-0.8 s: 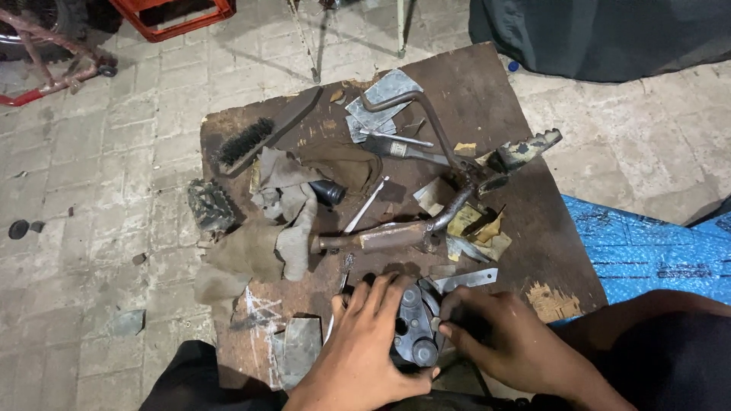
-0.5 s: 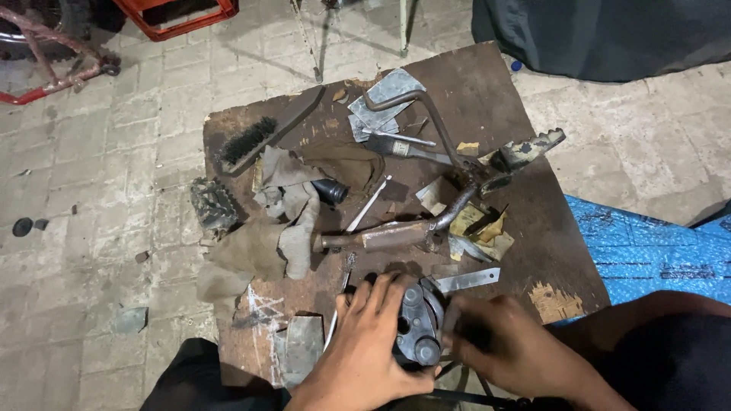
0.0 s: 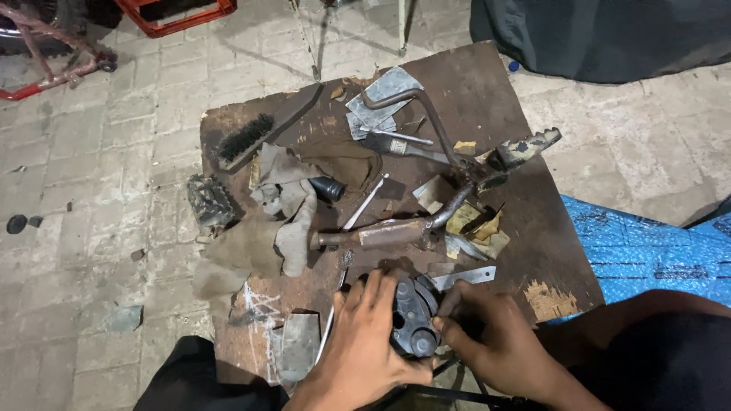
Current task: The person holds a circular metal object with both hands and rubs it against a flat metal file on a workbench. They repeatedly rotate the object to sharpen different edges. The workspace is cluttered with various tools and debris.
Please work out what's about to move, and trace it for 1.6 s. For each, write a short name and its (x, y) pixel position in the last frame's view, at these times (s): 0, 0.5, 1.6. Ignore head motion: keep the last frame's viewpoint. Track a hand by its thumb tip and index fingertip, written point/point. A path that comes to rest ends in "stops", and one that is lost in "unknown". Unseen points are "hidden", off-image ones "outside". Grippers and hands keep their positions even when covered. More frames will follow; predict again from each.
right hand: (434, 319)/(444, 327) (433, 303)/(438, 307) (433, 334)/(445, 337)

